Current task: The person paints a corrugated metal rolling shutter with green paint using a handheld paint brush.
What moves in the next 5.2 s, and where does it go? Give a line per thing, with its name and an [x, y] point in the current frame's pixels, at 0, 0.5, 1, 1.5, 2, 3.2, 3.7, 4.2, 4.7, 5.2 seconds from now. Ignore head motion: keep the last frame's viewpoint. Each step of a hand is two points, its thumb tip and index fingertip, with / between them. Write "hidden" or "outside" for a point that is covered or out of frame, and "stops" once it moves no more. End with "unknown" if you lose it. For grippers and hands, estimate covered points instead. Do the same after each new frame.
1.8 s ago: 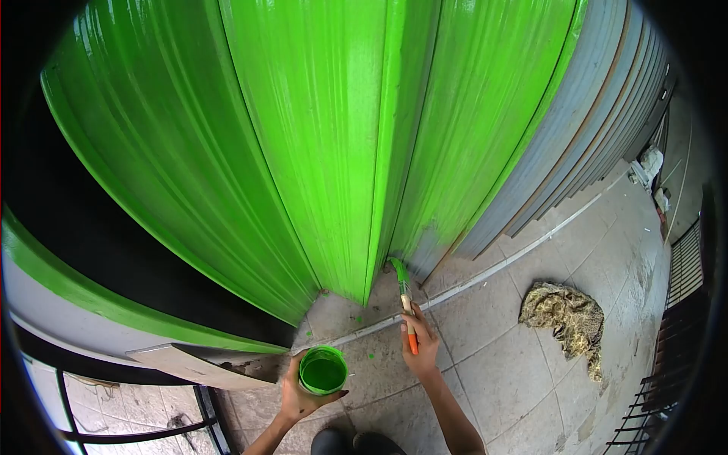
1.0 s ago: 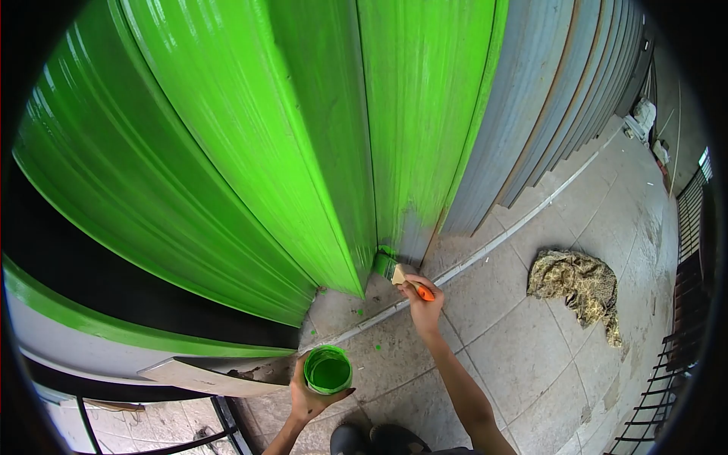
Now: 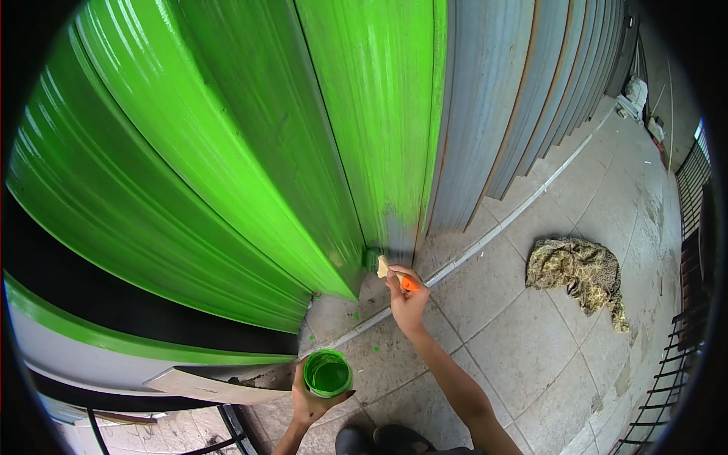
paint brush with orange-tipped handle: [389, 271] [388, 271] [384, 298] [373, 280] [376, 287] [373, 267] [382, 284] [377, 281] [377, 262] [386, 277]
right hand: [389, 272]/[390, 269] [390, 276]/[391, 271] [386, 313]/[383, 306] [378, 291]/[370, 286] [380, 300]/[374, 295] [378, 277]/[371, 273] [389, 298]/[383, 294] [383, 296]/[379, 296] [383, 281]/[379, 284] [391, 296]/[384, 293]

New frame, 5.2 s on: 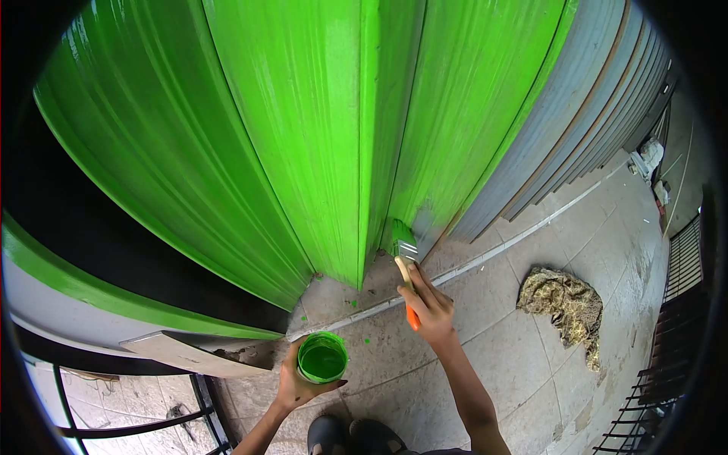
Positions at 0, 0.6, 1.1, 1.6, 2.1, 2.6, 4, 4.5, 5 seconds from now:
paint brush with orange-tipped handle: [406, 271] [407, 248] [396, 290] [401, 293] [397, 286] [390, 279] [439, 245] [404, 276] [446, 242]
right hand: [406, 291]/[403, 286] [408, 261]/[404, 262] [398, 304]/[394, 296] [404, 309]/[401, 307] [399, 301]/[396, 295] [390, 291]/[389, 288] [438, 260]/[439, 262] [401, 296]/[397, 293] [439, 267]/[434, 262]

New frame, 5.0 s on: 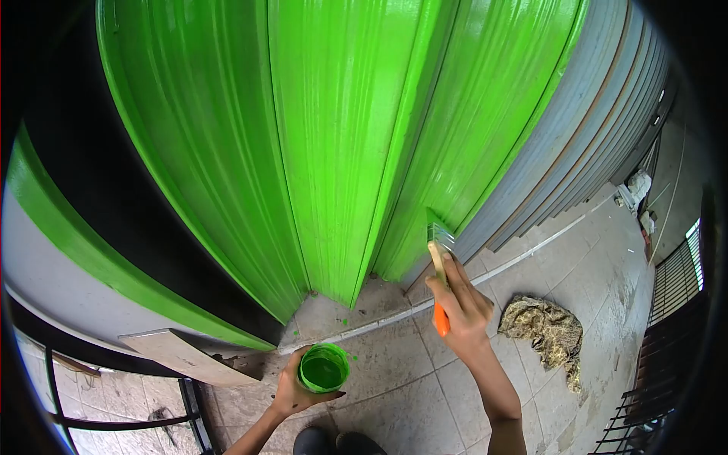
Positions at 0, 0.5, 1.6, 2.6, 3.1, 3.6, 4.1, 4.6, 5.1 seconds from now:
paint brush with orange-tipped handle: [438, 265] [390, 307] [399, 302] [401, 304] [400, 308] [402, 307] [399, 310] [423, 282] [399, 307]
right hand: [430, 286]/[427, 281] [389, 321]/[384, 315] [398, 309]/[396, 303] [401, 314]/[399, 306] [398, 324]/[395, 319] [402, 321]/[399, 318] [401, 322]/[397, 316] [420, 302]/[418, 302] [399, 322]/[395, 315]

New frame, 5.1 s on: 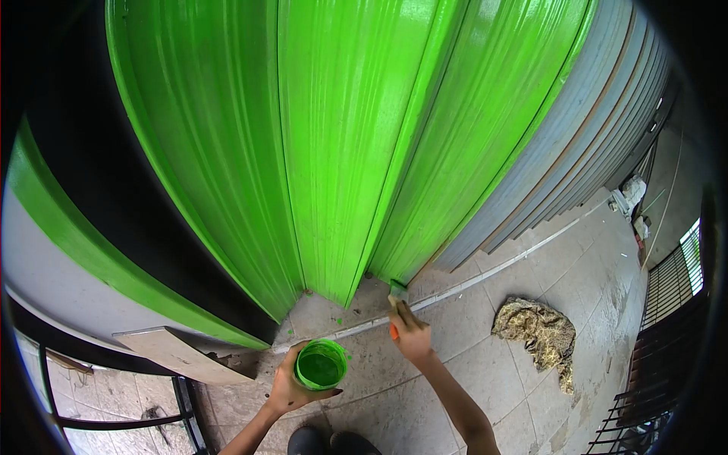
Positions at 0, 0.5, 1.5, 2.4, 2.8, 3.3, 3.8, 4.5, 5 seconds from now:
paint brush with orange-tipped handle: [395, 307] [414, 297] [403, 314] [399, 310] [424, 300] [423, 306] [445, 310] [447, 299] [421, 321]
left hand: [338, 391]/[311, 343] [340, 389]/[312, 342] [343, 393]/[318, 344] [341, 393]/[315, 344] [341, 392]/[314, 343] [341, 393]/[319, 347] [346, 394]/[326, 348] unknown
right hand: [395, 322]/[391, 314] [412, 315]/[409, 311] [401, 331]/[400, 329] [400, 325]/[396, 319] [421, 320]/[420, 318] [422, 321]/[423, 315] [440, 321]/[447, 317] [442, 307]/[450, 304] [420, 326]/[426, 323]

